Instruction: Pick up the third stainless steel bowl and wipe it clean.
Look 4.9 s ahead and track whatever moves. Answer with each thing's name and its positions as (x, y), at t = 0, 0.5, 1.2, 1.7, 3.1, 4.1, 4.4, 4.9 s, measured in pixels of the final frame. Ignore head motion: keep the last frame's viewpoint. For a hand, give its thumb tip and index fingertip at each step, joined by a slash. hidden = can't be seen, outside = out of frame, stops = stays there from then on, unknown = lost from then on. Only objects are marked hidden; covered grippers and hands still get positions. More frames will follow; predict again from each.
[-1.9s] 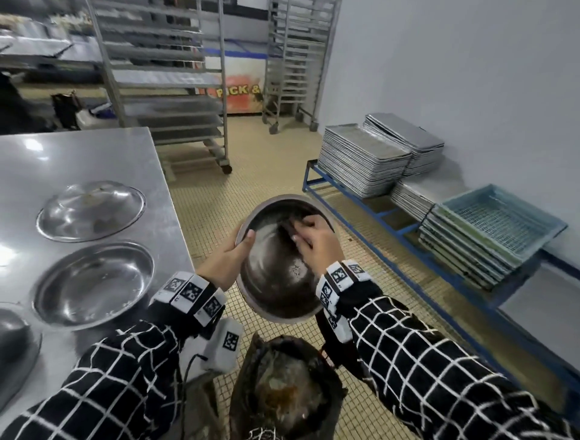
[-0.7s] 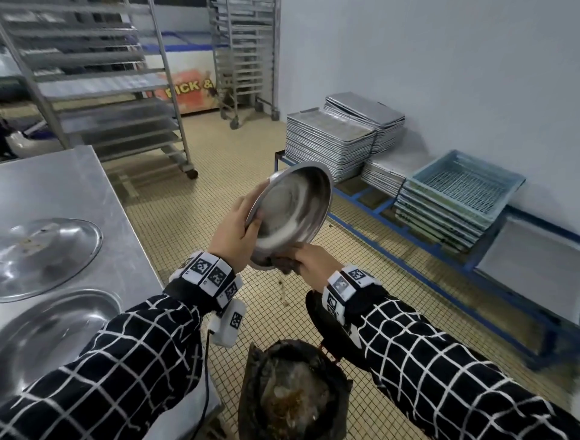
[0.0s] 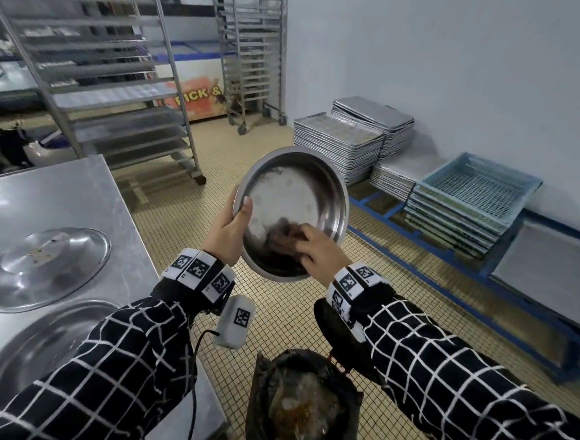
stainless steel bowl: (291, 213) (279, 208) (277, 205) (273, 192) (274, 244) (265, 258) (267, 251) (276, 260)
gray-brown wiping cloth: (282, 239) (295, 222) (262, 249) (254, 232) (335, 221) (274, 297) (267, 296) (305, 216)
left hand: (248, 200)/(255, 185) (244, 197)/(245, 179) (234, 187)/(240, 174) (231, 189)/(228, 167) (236, 219)/(233, 199) (237, 273)/(225, 257) (239, 265)/(225, 248) (240, 257)/(243, 250)
right hand: (299, 255)/(283, 241) (312, 221)/(305, 202) (278, 256)/(261, 250) (261, 243)/(256, 220) (325, 220)/(331, 225) (285, 313)/(264, 295) (274, 312)/(253, 296) (302, 226)/(302, 211)

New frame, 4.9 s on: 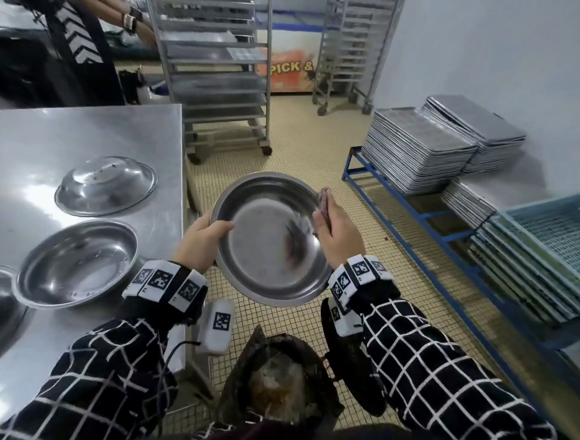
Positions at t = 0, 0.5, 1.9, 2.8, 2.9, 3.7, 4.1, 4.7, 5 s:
stainless steel bowl: (272, 239) (278, 203) (267, 240) (276, 198) (263, 199) (252, 219) (263, 243) (274, 240) (289, 239)
gray-brown wiping cloth: (323, 204) (343, 227) (310, 224) (341, 228) (331, 226) (250, 252) (307, 210) (324, 211) (341, 212)
left hand: (235, 224)/(243, 218) (247, 225)/(240, 197) (237, 219)/(246, 206) (243, 225)/(226, 201) (227, 221)/(217, 205) (213, 197)/(219, 190) (230, 209)/(243, 210) (228, 210)/(245, 209) (249, 210)/(260, 214)
right hand: (314, 213)/(324, 199) (332, 226)/(334, 227) (298, 254)/(300, 232) (326, 222)/(328, 219) (323, 223)/(323, 217) (245, 274)/(240, 255) (295, 242)/(296, 215) (321, 218)/(325, 202) (336, 214)/(338, 197)

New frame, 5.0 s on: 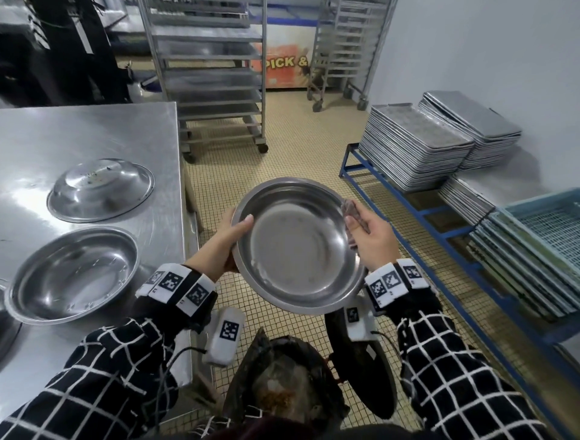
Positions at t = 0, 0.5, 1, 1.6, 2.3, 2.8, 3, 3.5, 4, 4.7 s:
stainless steel bowl: (299, 246) (293, 220) (293, 224) (290, 229) (283, 216) (289, 231) (287, 212) (295, 230) (258, 193) (301, 244)
gray-brown wiping cloth: (352, 216) (357, 217) (359, 220) (358, 213) (354, 209) (355, 201) (356, 205) (366, 202) (323, 230) (355, 201)
left hand: (258, 217)/(269, 220) (250, 213)/(257, 206) (240, 206)/(254, 204) (239, 205)/(257, 210) (237, 220)/(248, 224) (237, 205)/(254, 212) (238, 204)/(255, 209) (246, 198)/(261, 209) (228, 189)/(211, 172) (268, 199)/(279, 213)
right hand: (347, 219)/(347, 200) (352, 213)/(356, 199) (355, 215)/(352, 209) (354, 210)/(350, 202) (349, 205)/(345, 201) (348, 201)/(345, 194) (347, 206)/(348, 198) (357, 203)/(353, 192) (315, 238)/(323, 208) (357, 193)/(348, 196)

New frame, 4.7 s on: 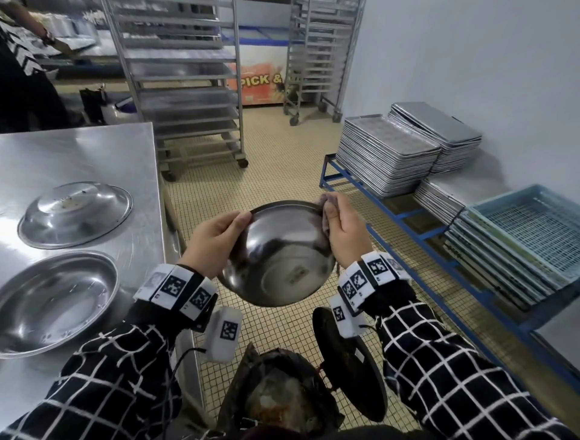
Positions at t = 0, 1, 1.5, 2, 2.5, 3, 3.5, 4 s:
stainless steel bowl: (279, 253) (259, 222) (262, 226) (273, 243) (258, 276) (250, 273) (274, 265) (280, 277)
gray-brown wiping cloth: (328, 209) (298, 219) (306, 220) (320, 213) (280, 218) (283, 218) (329, 242) (305, 213)
left hand: (245, 212)/(256, 225) (212, 193)/(232, 205) (209, 197)/(231, 212) (226, 209)/(243, 230) (246, 220)/(249, 239) (247, 221)/(250, 247) (231, 221)/(240, 238) (256, 232)/(261, 246)
right hand: (329, 201)/(321, 204) (279, 248)/(289, 215) (293, 234)/(308, 207) (323, 216)/(319, 206) (273, 236)/(275, 220) (262, 243)/(270, 220) (332, 237)/(317, 243) (310, 219)/(311, 207)

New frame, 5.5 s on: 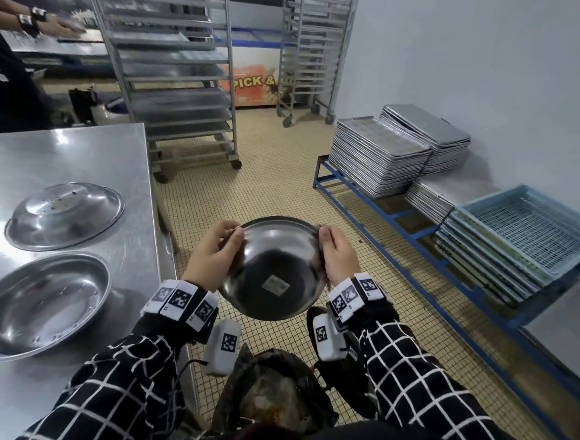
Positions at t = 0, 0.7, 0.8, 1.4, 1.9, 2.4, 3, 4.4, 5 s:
stainless steel bowl: (274, 268) (262, 265) (259, 266) (257, 254) (271, 253) (265, 276) (254, 245) (274, 275) (262, 251)
gray-brown wiping cloth: (322, 234) (267, 216) (277, 210) (293, 205) (331, 232) (293, 218) (296, 191) (289, 213) (307, 228)
left hand: (246, 231)/(248, 232) (237, 223)/(252, 235) (237, 217)/(249, 236) (247, 207)/(253, 232) (227, 216)/(231, 225) (247, 224)/(249, 234) (224, 202)/(232, 223) (253, 229)/(259, 246) (226, 207)/(232, 237)
right hand: (319, 226)/(311, 238) (252, 250)/(253, 228) (267, 236)/(270, 217) (279, 224)/(288, 198) (337, 225)/(325, 229) (295, 218)/(294, 217) (285, 212)/(291, 188) (294, 215)/(292, 214) (303, 236)/(303, 220)

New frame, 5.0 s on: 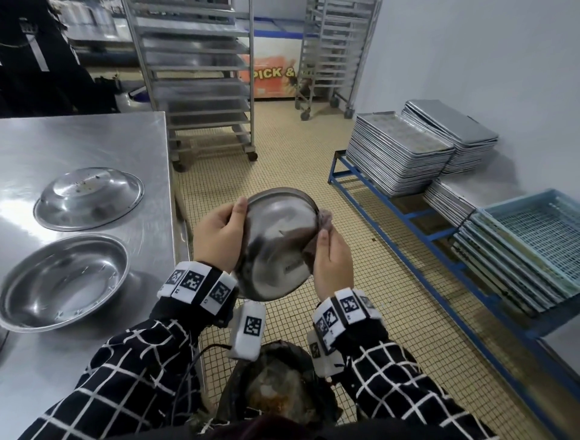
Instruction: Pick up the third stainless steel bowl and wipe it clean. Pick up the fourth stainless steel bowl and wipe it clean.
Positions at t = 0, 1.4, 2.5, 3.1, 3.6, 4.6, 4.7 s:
stainless steel bowl: (276, 243) (120, 269) outside outside outside stops
gray-brown wiping cloth: (323, 222) (190, 313) (20, 220) (42, 230) hidden hidden hidden
left hand: (243, 197)/(248, 228) (25, 298)/(30, 267) outside outside outside outside outside
right hand: (318, 230)/(319, 214) (179, 269)/(177, 264) outside/(3, 175) (15, 212)/(22, 199) outside outside outside

